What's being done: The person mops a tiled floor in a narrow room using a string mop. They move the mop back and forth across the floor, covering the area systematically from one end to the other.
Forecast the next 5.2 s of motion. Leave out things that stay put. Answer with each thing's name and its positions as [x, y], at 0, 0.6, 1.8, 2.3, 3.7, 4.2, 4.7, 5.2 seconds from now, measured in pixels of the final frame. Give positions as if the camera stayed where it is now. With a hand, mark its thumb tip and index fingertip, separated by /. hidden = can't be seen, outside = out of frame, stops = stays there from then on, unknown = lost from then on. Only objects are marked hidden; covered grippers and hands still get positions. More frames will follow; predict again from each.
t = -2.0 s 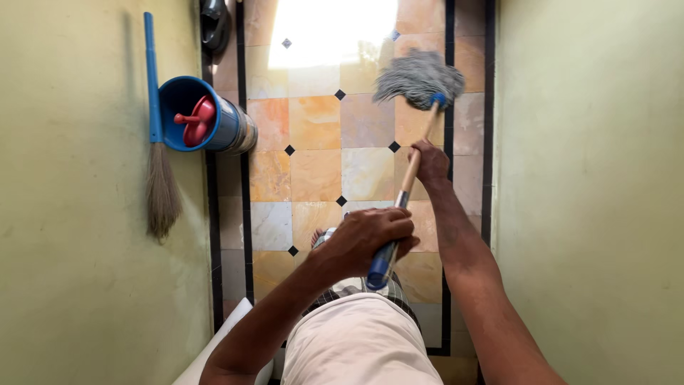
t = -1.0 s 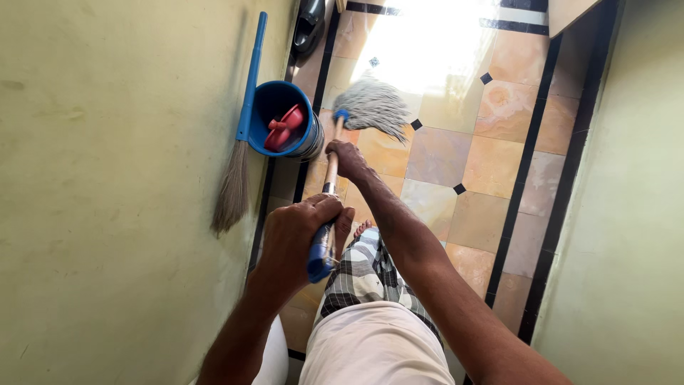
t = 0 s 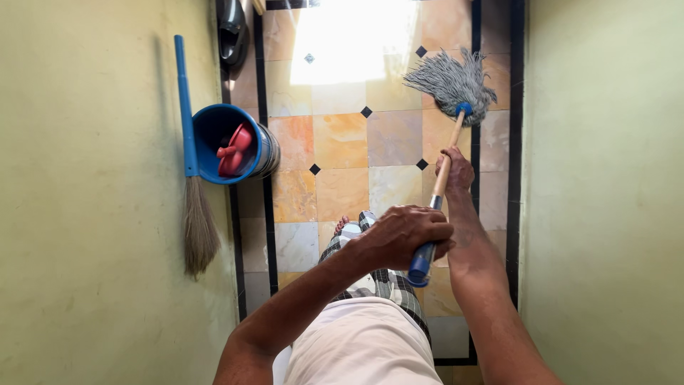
string mop with wooden handle: [451, 148] [347, 131] [495, 145] [402, 152] [481, 150] [395, 121] [418, 138] [518, 93]
left hand: [451, 246]/[441, 241] [364, 228]/[353, 231] [493, 171]/[480, 180] [407, 162]/[403, 179] [461, 141]/[456, 155] [480, 113]/[481, 108] [546, 133]/[516, 146] [529, 90]/[515, 96]
right hand: [441, 157]/[440, 154] [350, 122]/[349, 119] [454, 149]/[460, 150] [369, 158]/[372, 155] [449, 156]/[457, 160] [350, 136]/[350, 135] [403, 150]/[405, 145] outside

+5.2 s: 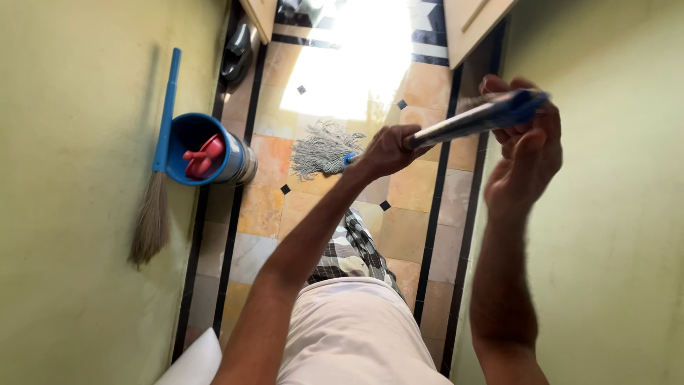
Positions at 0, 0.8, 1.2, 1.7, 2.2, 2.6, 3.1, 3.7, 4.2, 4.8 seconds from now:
string mop with wooden handle: [401, 143] [314, 130] [289, 125] [387, 149] [308, 123] [266, 118] [375, 105] [444, 108] [347, 85] [458, 73]
left hand: [431, 144]/[420, 148] [339, 143]/[336, 145] [318, 133]/[312, 136] [419, 172]/[412, 171] [347, 146]/[343, 142] [293, 130]/[289, 133] [398, 131]/[393, 130] [458, 140]/[455, 135] [349, 106]/[346, 105] [472, 106]/[464, 107]
right hand: [506, 138]/[499, 106] [400, 119]/[399, 144] [340, 125]/[345, 150] [355, 138]/[362, 159] [331, 115]/[345, 141] [313, 120]/[313, 139] [421, 129]/[424, 151] [530, 117]/[528, 139] [424, 76]/[417, 89] [564, 80]/[557, 102]

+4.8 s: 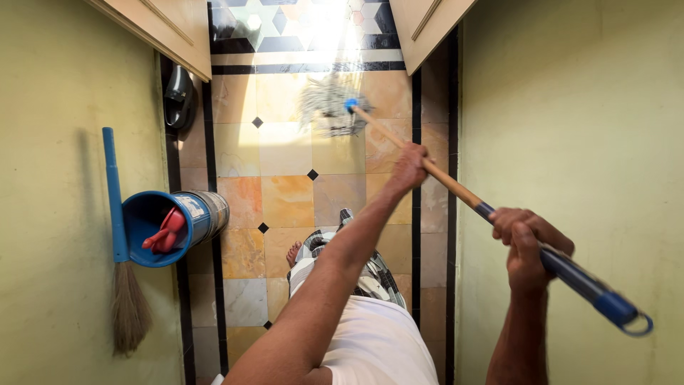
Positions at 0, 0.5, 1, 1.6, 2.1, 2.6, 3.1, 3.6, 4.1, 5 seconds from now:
string mop with wooden handle: [413, 154] [427, 159] [309, 145] [337, 119] [372, 88] [272, 75] [295, 51] [322, 19] [227, 27] [366, 67]
left hand: [435, 160]/[426, 162] [453, 166]/[441, 167] [326, 144]/[320, 146] [359, 129]/[356, 132] [410, 111]/[401, 115] [309, 92]/[300, 103] [333, 75]/[326, 87] [366, 61]/[361, 60] [272, 53]/[266, 61] [400, 97]/[395, 96]
right hand: [522, 222]/[517, 245] [520, 206]/[522, 229] [391, 118]/[390, 140] [434, 105]/[426, 127] [393, 59]/[393, 87] [353, 24]/[353, 46] [370, 28]/[363, 49] outside/[340, 30] [246, 3]/[256, 30] [427, 42]/[413, 75]

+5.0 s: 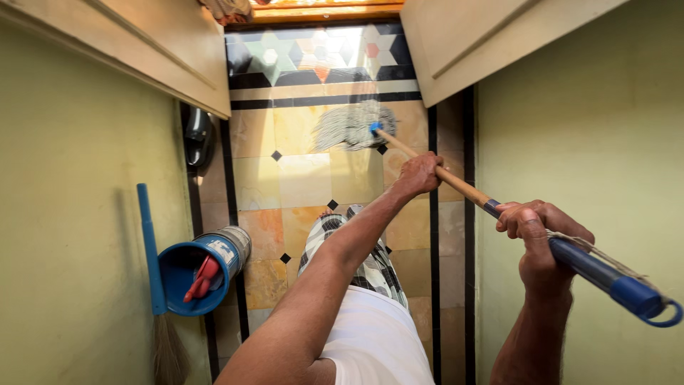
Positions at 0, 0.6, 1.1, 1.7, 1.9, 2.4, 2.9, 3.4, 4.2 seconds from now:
string mop with wooden handle: [425, 165] [445, 198] [325, 202] [466, 188] [465, 191] [347, 191] [341, 153] [437, 89] [316, 70]
left hand: [446, 170]/[439, 168] [458, 213]/[453, 208] [340, 198]/[333, 205] [486, 206]/[479, 196] [478, 209]/[470, 201] [372, 197]/[364, 198] [363, 153]/[357, 165] [460, 115]/[449, 115] [331, 83]/[321, 92]
right hand: [529, 208]/[511, 233] [595, 261]/[579, 279] [431, 213]/[424, 230] [539, 245]/[518, 254] [504, 240]/[496, 251] [466, 209]/[462, 229] [452, 160]/[444, 178] [517, 120]/[510, 139] [398, 55]/[397, 75]

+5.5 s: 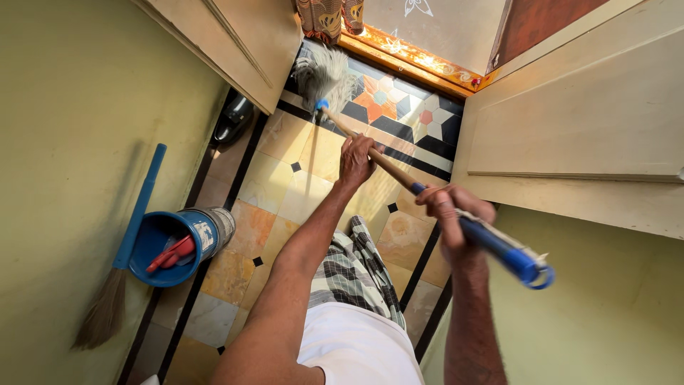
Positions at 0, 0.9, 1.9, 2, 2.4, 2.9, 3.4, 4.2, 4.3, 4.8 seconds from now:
string mop with wooden handle: [366, 147] [379, 153] [417, 189] [421, 175] [427, 239] [452, 223] [471, 217] [530, 265] [520, 250] [503, 334]
left hand: [381, 148]/[372, 151] [398, 154]/[390, 154] [433, 189]/[423, 190] [430, 179]/[426, 171] [443, 246]/[429, 241] [465, 230]/[451, 227] [464, 223]/[460, 213] [511, 268]/[499, 259] [498, 252]/[493, 242] [484, 331]/[470, 316]
right hand: [439, 193]/[430, 208] [408, 220]/[400, 230] [489, 262]/[474, 266] [454, 252]/[445, 255] [521, 326]/[500, 335] [535, 312]/[516, 314] [502, 299]/[492, 301] outside/[566, 381] [540, 358]/[530, 358] outside

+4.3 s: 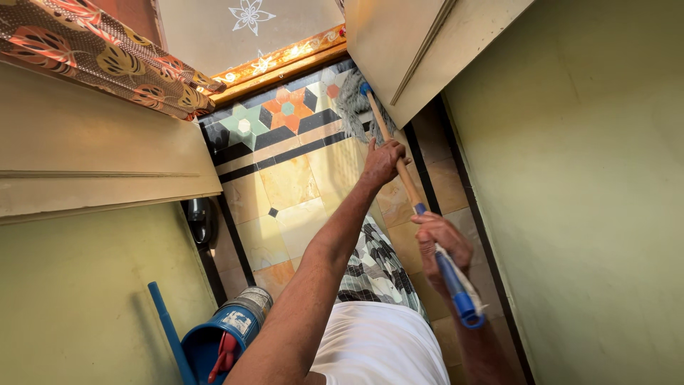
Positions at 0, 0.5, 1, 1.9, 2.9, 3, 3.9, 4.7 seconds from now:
string mop with wooden handle: [393, 152] [423, 225] [471, 265] [524, 287] [273, 346] [265, 351] [416, 359] [292, 355]
left hand: [409, 161]/[401, 156] [442, 229]/[427, 226] [472, 268]/[469, 257] [536, 278]/[517, 271] [291, 314]/[289, 319] [285, 318]/[283, 320] [456, 334]/[447, 325] [318, 317]/[316, 325]
right hand: [421, 227]/[419, 232] [470, 314]/[463, 310] [536, 365]/[524, 362] [645, 384]/[619, 382] [327, 353]/[326, 366] [319, 350]/[317, 362] outside outside

